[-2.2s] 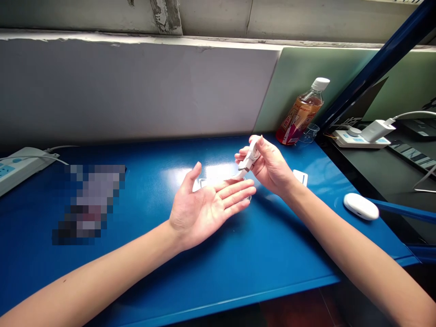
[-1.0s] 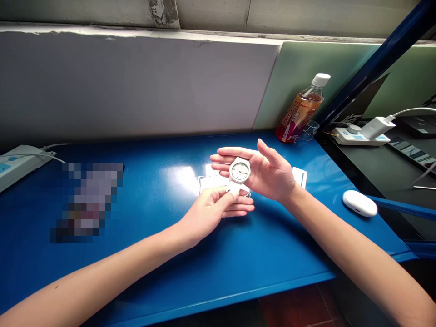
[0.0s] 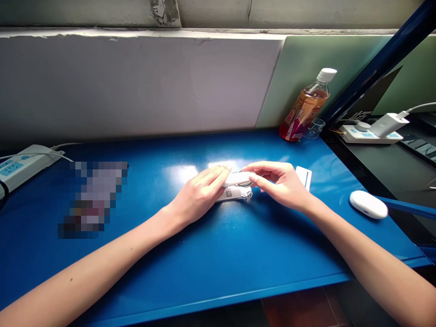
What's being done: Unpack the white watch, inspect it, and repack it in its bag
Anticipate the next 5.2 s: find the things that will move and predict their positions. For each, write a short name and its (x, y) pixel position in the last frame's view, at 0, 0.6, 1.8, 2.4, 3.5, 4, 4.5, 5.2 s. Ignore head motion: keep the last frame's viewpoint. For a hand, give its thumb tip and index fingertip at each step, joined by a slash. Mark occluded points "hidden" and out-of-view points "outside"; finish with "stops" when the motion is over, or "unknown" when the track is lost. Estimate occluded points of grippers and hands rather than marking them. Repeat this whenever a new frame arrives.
left hand: (226, 186)/(235, 175) (234, 202)/(235, 175) (233, 199)/(236, 176) stops
right hand: (248, 179)/(241, 172) (261, 171)/(256, 171) (257, 185)/(244, 184) (254, 184)/(247, 185) (250, 185)/(248, 187) (247, 191)/(237, 186) (249, 198)/(238, 194) (246, 191)/(239, 172)

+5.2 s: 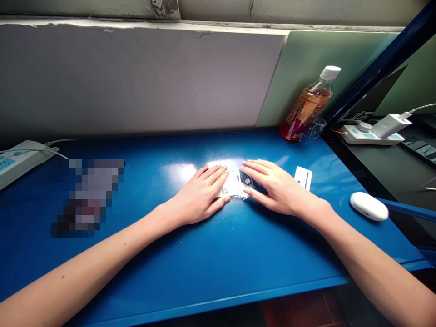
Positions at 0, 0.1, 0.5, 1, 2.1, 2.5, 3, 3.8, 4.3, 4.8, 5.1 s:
left hand: (230, 199)/(232, 174) (229, 199)/(231, 175) (229, 200)/(230, 174) (230, 200)/(231, 174) (229, 199)/(231, 174) (229, 199)/(231, 177) (229, 198)/(231, 174) (223, 203)/(216, 170) unknown
right hand: (245, 191)/(239, 172) (249, 182)/(245, 173) (245, 191)/(237, 174) (241, 196)/(235, 186) (241, 198)/(231, 181) (237, 197)/(230, 193) (242, 189)/(232, 181) (243, 204)/(236, 174) (243, 203)/(236, 174) (242, 204)/(238, 172) (243, 197)/(238, 173)

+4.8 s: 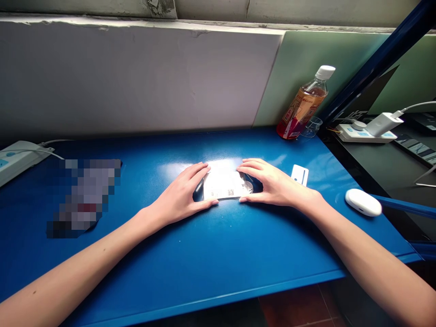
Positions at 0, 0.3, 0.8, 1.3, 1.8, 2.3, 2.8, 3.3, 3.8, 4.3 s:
white wristwatch: hidden hidden hidden hidden (241, 180) (230, 189) (229, 187) stops
clear plastic watch bag with white insert: (225, 184) (225, 184) (224, 187) (225, 184) (237, 185) (232, 197) (229, 195) stops
left hand: (218, 204)/(212, 168) (216, 203)/(215, 172) (207, 193)/(219, 174) (212, 196)/(221, 175) (204, 189)/(212, 163) (221, 221)/(230, 178) (219, 217)/(225, 179) (222, 218)/(225, 175) stops
right hand: (240, 202)/(236, 171) (241, 196)/(236, 172) (249, 189)/(234, 180) (246, 182)/(235, 180) (251, 166)/(247, 165) (236, 175)/(231, 171) (239, 212)/(232, 175) (240, 219)/(232, 174) (242, 222)/(236, 169) (244, 220)/(237, 167)

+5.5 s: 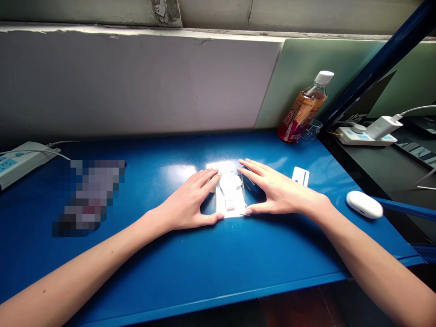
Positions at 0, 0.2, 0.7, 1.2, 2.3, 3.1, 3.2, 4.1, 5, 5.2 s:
clear plastic watch bag with white insert: (231, 194) (231, 194) (226, 186) (226, 185) (225, 187) (225, 187) (225, 187) (226, 185) (228, 185) (226, 190)
left hand: (222, 216)/(224, 176) (222, 216)/(226, 176) (209, 194)/(220, 176) (213, 199)/(225, 180) (222, 206)/(220, 176) (223, 209)/(216, 174) (223, 209)/(216, 175) (218, 200)/(221, 178) (217, 202)/(222, 173) (219, 205)/(223, 176)
right hand: (246, 214)/(238, 170) (245, 210)/(236, 170) (246, 189)/(248, 189) (245, 200)/(237, 170) (246, 206)/(238, 173) (246, 207)/(237, 173) (245, 207)/(237, 175) (246, 206)/(237, 175) (247, 179)/(238, 170) (245, 182)/(236, 176)

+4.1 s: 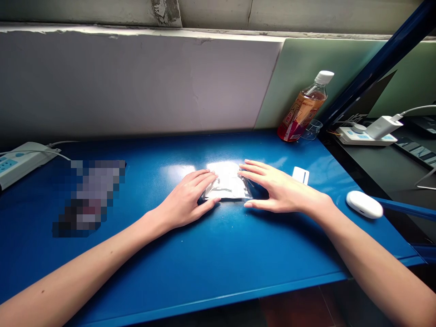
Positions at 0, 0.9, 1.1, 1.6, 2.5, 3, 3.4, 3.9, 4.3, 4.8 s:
right hand: (246, 206)/(236, 175) (246, 179)/(237, 170) (245, 182)/(236, 176) (242, 206)/(232, 178) (242, 203)/(235, 176) (237, 205)/(233, 178) (241, 200)/(237, 173) (247, 189)/(238, 174) (246, 185)/(238, 183) (248, 184)/(235, 179)

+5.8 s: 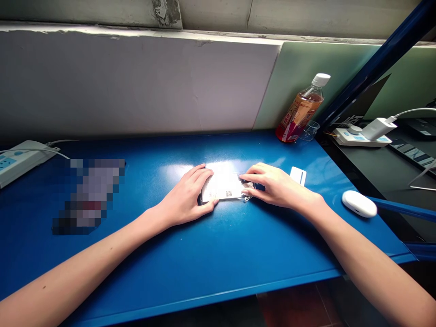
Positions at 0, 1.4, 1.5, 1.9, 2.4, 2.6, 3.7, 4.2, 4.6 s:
white wristwatch: hidden (245, 180) (245, 180) (244, 180) (248, 181) (255, 178) (248, 173) (255, 168) (224, 162)
left hand: (217, 202)/(216, 175) (217, 200)/(214, 175) (217, 200)/(214, 175) (217, 201)/(214, 174) (219, 203)/(216, 177) (218, 203)/(215, 177) (232, 195)/(233, 173) (234, 186)/(238, 192) (247, 188)/(255, 203)
right hand: (244, 191)/(239, 182) (256, 182)/(256, 180) (256, 185)/(254, 178) (246, 190)/(240, 177) (251, 190)/(248, 181) (260, 183)/(258, 177) (247, 180)/(243, 172) (251, 175)/(245, 172) (215, 145)/(203, 157)

